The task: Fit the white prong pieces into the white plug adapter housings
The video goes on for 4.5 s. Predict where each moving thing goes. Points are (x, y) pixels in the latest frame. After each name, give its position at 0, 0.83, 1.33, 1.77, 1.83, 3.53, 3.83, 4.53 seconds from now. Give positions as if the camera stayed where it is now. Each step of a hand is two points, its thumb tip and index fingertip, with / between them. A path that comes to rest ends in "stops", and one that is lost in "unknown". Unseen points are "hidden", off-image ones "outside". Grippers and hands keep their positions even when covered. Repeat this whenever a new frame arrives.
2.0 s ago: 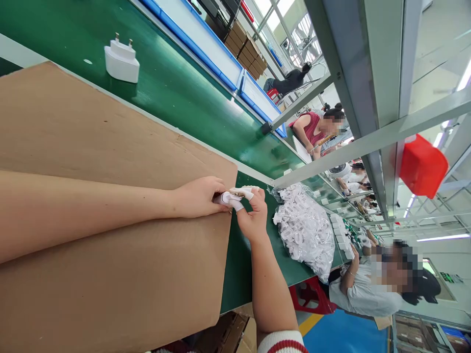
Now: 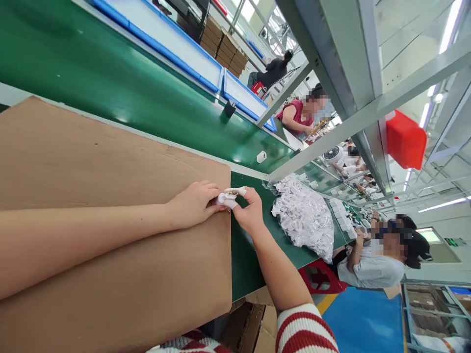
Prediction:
white adapter housing: (222, 200) (233, 203) (229, 201) (222, 201) (219, 199) (159, 111) (143, 108) (143, 108)
white prong piece: (227, 197) (235, 188) (235, 189) (225, 196) (222, 194) (159, 103) (145, 96) (145, 96)
white adapter housing: (261, 157) (261, 157) (261, 157) (261, 157) (261, 157) (261, 157) (261, 157) (220, 190)
left hand: (227, 205)/(222, 205) (239, 202)/(239, 198) (233, 194)/(234, 202) (234, 210)/(225, 202) (232, 205)/(225, 201) (174, 119)/(150, 98) (207, 135)/(183, 112) (215, 197)/(212, 189)
right hand: (225, 201)/(224, 195) (224, 209)/(234, 186) unknown

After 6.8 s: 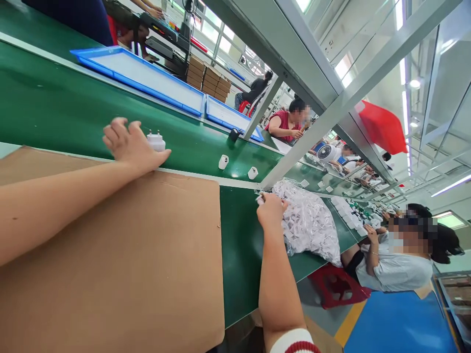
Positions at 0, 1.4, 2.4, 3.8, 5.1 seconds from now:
white adapter housing: (156, 145) (97, 139) (97, 139) hidden hidden
white prong piece: (155, 137) (93, 128) (93, 128) hidden hidden
white adapter housing: (224, 162) (197, 211) (169, 211) (157, 214) (21, 125)
white prong piece: (261, 199) (216, 198) (182, 209) (172, 211) (15, 109)
left hand: (184, 147)/(172, 161) (207, 220)/(206, 211) (204, 221)/(193, 219) (205, 221)/(191, 219) (175, 153)/(156, 141)
right hand: (265, 204)/(258, 196) (221, 201)/(217, 192) (215, 215)/(199, 207) (216, 217)/(205, 218) (265, 199)/(261, 193)

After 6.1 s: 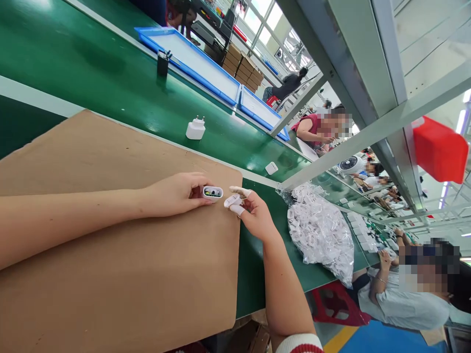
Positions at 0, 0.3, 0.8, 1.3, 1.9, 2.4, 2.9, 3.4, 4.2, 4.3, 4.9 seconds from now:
white adapter housing: (207, 185) (211, 194) (209, 200) (204, 200) (204, 201) (216, 207) (217, 190) (195, 162) (152, 108) stops
white prong piece: (233, 200) (224, 197) (214, 195) (207, 198) (211, 199) (223, 204) (222, 186) (198, 154) (153, 94) stops
white adapter housing: (272, 168) (272, 168) (272, 168) (272, 168) (272, 168) (272, 168) (272, 168) (272, 168) (218, 181) (216, 188) (218, 193)
white prong piece: hidden hidden hidden hidden hidden hidden hidden hidden (251, 198) (241, 195) (229, 188)
right hand: (229, 206)/(231, 190) (227, 205)/(231, 192) (224, 203)/(228, 192) (223, 204)/(214, 196) (227, 207)/(219, 201) (215, 205)/(217, 201) (250, 188)/(254, 179) (291, 194)/(295, 191) (246, 207)/(247, 188) (237, 206)/(241, 185) (230, 194)/(236, 184)

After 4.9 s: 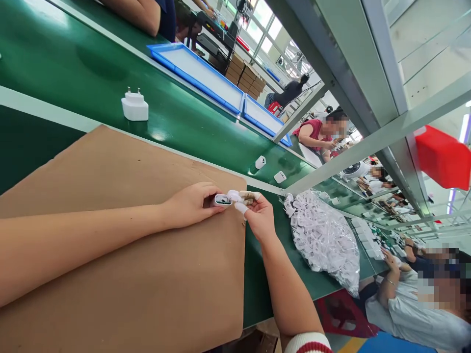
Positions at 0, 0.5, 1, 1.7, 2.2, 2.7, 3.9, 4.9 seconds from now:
white adapter housing: (223, 200) (220, 202) (219, 201) (210, 201) (205, 202) (204, 201) hidden outside
white prong piece: (235, 197) (236, 202) (239, 206) (217, 201) (212, 201) (209, 201) hidden outside
white adapter housing: (261, 162) (261, 162) (261, 162) (261, 162) (261, 162) (261, 162) (261, 162) (217, 201)
left hand: (227, 208)/(223, 202) (226, 208)/(221, 204) (225, 209)/(222, 204) (224, 209)/(217, 209) stops
right hand: (236, 203)/(241, 193) (238, 203)/(241, 193) (238, 205)/(239, 205) (230, 203)/(222, 195) (232, 203)/(222, 199) (231, 202)/(222, 197) (291, 212)/(288, 206) (235, 209)/(240, 199)

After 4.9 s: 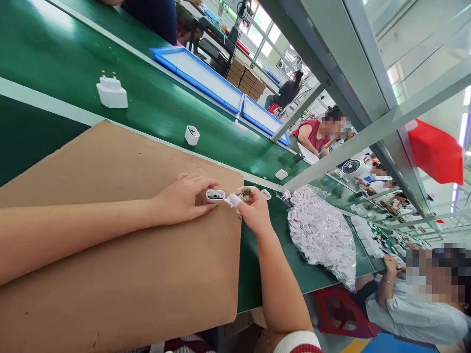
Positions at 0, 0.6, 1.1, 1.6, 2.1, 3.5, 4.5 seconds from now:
white adapter housing: (215, 195) (205, 191) (198, 193) (203, 194) (200, 139) (153, 115) (153, 115)
white prong piece: (233, 200) (225, 207) (213, 193) (216, 192) (203, 133) (154, 105) (154, 105)
white adapter housing: (192, 135) (192, 135) (192, 135) (192, 135) (192, 135) (213, 202) (208, 201)
white prong piece: (266, 194) (266, 194) (266, 194) (266, 194) (263, 195) (232, 195) (220, 198)
left hand: (216, 204)/(218, 194) (214, 202)/(211, 202) (213, 202)/(200, 204) (215, 202)/(202, 205) (209, 147)/(200, 148) (217, 209)/(212, 206) (215, 210)/(202, 209)
right hand: (231, 199)/(236, 191) (235, 209)/(227, 205) (222, 198)/(209, 191) (222, 199)/(211, 196) (260, 193)/(262, 186) (231, 200)/(229, 191) (229, 204)/(219, 208)

